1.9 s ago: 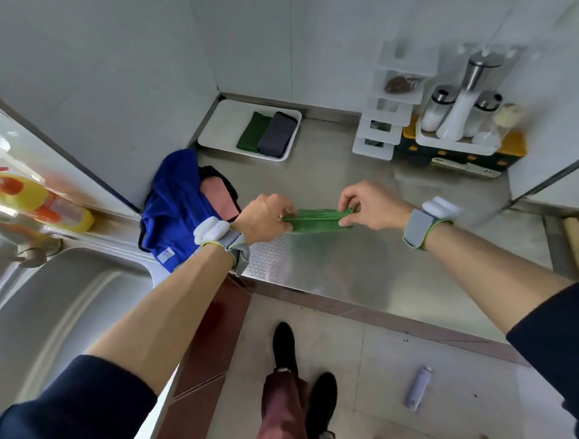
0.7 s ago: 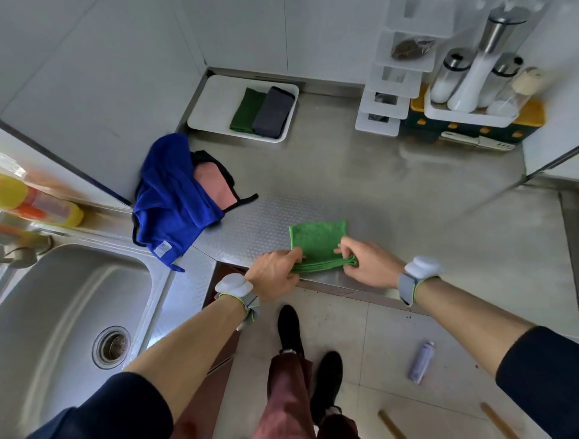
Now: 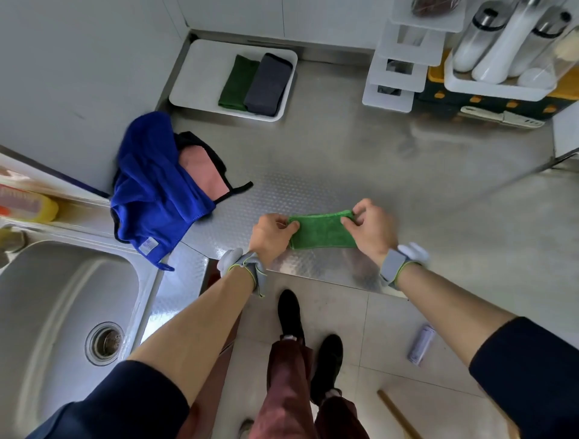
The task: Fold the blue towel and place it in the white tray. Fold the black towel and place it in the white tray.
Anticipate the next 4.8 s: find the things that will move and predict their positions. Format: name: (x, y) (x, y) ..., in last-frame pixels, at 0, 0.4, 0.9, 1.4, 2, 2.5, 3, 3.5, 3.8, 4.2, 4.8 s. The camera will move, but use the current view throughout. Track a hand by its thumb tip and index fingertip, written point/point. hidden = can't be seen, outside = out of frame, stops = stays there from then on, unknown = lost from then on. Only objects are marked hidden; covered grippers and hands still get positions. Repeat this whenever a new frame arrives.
green towel: (321, 231) (317, 227) (319, 226) (315, 227) (311, 206) (294, 182) (265, 130) (242, 82) (241, 85) (238, 84) (236, 65)
left hand: (297, 223)/(292, 230) (299, 222)/(293, 227) (302, 230)/(305, 221) (293, 246)/(293, 228) (311, 209)/(292, 184) (288, 187)/(280, 195) (260, 133)/(252, 139) (226, 89)/(227, 90) (226, 94)/(223, 89) (240, 96)/(227, 81) (207, 126)/(201, 111)
right hand: (342, 220)/(353, 217) (315, 254)/(316, 223) (314, 255)/(318, 220) (311, 258)/(317, 219) (302, 206)/(302, 192) (285, 151)/(294, 147) (256, 94)/(269, 99) (242, 51)/(244, 45) (244, 55)/(245, 48) (239, 70)/(238, 59) (218, 103)/(220, 99)

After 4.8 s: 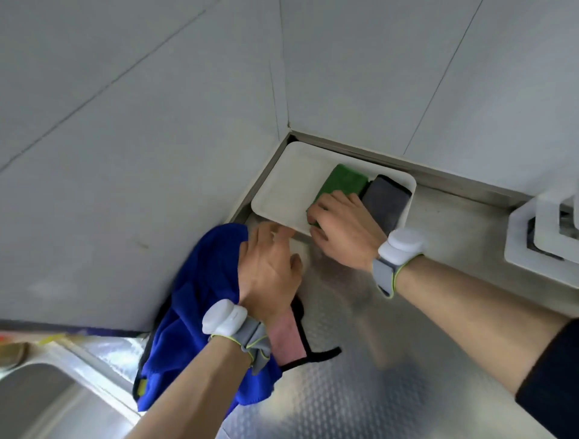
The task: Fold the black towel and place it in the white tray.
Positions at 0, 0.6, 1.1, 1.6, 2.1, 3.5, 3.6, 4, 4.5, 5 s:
green towel: (342, 184) (339, 200) stops
blue towel: (201, 299) (240, 324) (261, 357) (447, 399) outside outside outside (460, 421) (448, 415) (454, 419)
left hand: (293, 256)/(289, 234) (232, 289)/(243, 276) (299, 365)/(293, 348) outside outside outside outside (405, 381)/(403, 405) (402, 377)/(401, 358) (400, 383)/(413, 383)
right hand: (314, 229)/(316, 222) (284, 290)/(274, 259) (317, 346)/(328, 340) outside unknown

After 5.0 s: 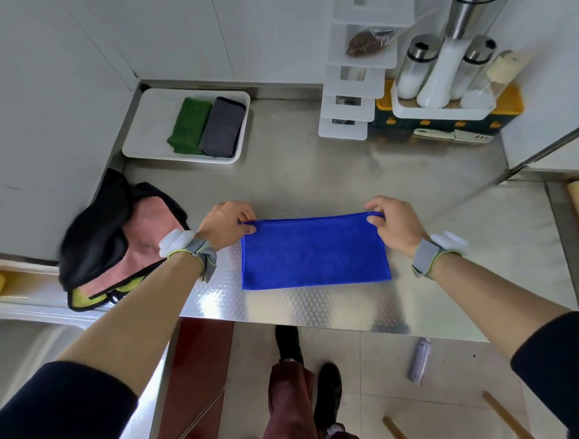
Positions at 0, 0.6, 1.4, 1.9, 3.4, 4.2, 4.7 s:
blue towel: (315, 251) (311, 241) (286, 239) (278, 241) (271, 217) (300, 203) (290, 192)
left hand: (253, 230)/(255, 224) (266, 213)/(272, 200) (328, 245)/(324, 239) (270, 249)/(261, 261) (238, 219)/(238, 211) (262, 202)/(264, 199) (252, 199)/(255, 192)
right hand: (374, 215)/(368, 209) (362, 208)/(369, 209) (338, 217)/(326, 213) (262, 209)/(266, 211) (286, 192)/(291, 182) (331, 198)/(341, 184) (325, 198)/(326, 190)

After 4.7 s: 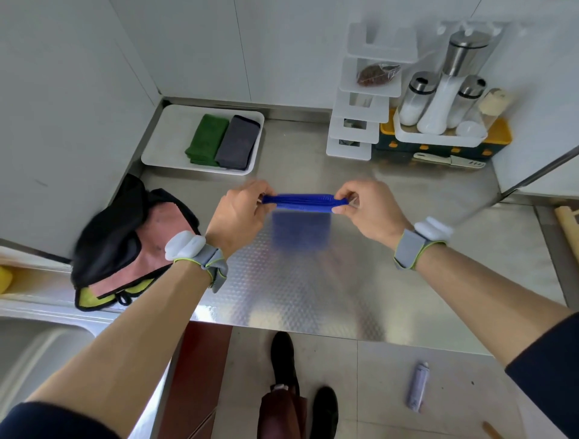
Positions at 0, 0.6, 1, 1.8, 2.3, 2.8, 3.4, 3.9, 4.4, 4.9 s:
blue towel: (304, 201) (307, 256) (306, 246) (299, 242) (305, 244) (302, 242) (279, 213) (258, 198) (222, 154) (211, 138)
left hand: (268, 206)/(271, 199) (281, 292)/(282, 283) (278, 241)/(272, 245) (276, 237)/(268, 236) (303, 259)/(295, 228) (273, 265)/(278, 252) (283, 223)/(259, 199) (258, 205)/(247, 203) (211, 147)/(212, 161) (185, 140)/(191, 141)
right hand: (336, 208)/(337, 201) (346, 278)/(344, 279) (333, 235)/(332, 232) (297, 268)/(297, 236) (311, 263)/(315, 227) (301, 270)/(297, 237) (277, 219)/(277, 210) (249, 165)/(256, 166) (215, 123)/(220, 123) (210, 113)/(211, 106)

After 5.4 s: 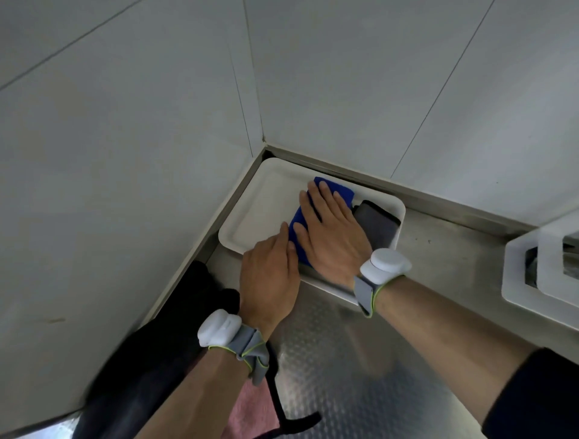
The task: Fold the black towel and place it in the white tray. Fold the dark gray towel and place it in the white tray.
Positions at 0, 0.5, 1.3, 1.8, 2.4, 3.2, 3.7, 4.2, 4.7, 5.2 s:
blue towel: (317, 208) (322, 206) (320, 220) stops
dark gray and pink towel: (231, 394) (231, 394) outside outside hidden hidden hidden outside outside outside
left hand: (288, 243)/(284, 222) (261, 297)/(258, 270) (229, 417)/(241, 392) outside outside outside outside outside (357, 385)/(342, 400) (359, 391)/(342, 373)
right hand: (300, 224)/(307, 192) (286, 252)/(289, 221) (275, 411)/(281, 374) (313, 430)/(308, 424) unknown

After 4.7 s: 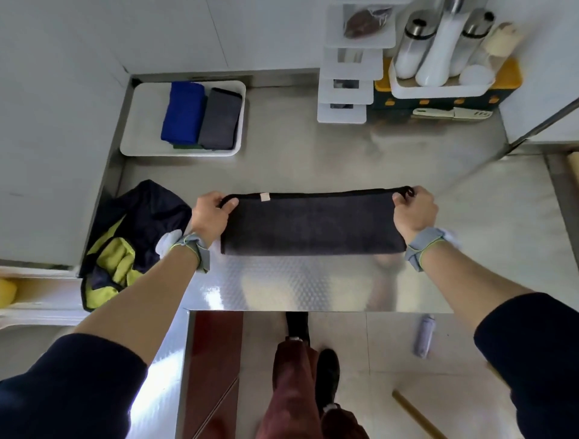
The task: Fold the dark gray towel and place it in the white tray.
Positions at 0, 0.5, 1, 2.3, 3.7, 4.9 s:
dark gray and pink towel: (313, 224) (311, 225) (318, 223) (335, 249) (306, 229) (305, 226)
left hand: (236, 199)/(229, 210) (241, 204)/(231, 201) (272, 201)/(269, 188) (400, 313)/(404, 292) (275, 218)/(265, 213) (267, 216)/(259, 211)
right hand: (400, 195)/(404, 200) (386, 194)/(400, 194) (392, 203)/(398, 204) (421, 279)/(419, 282) (301, 189)/(303, 185) (295, 194)/(299, 186)

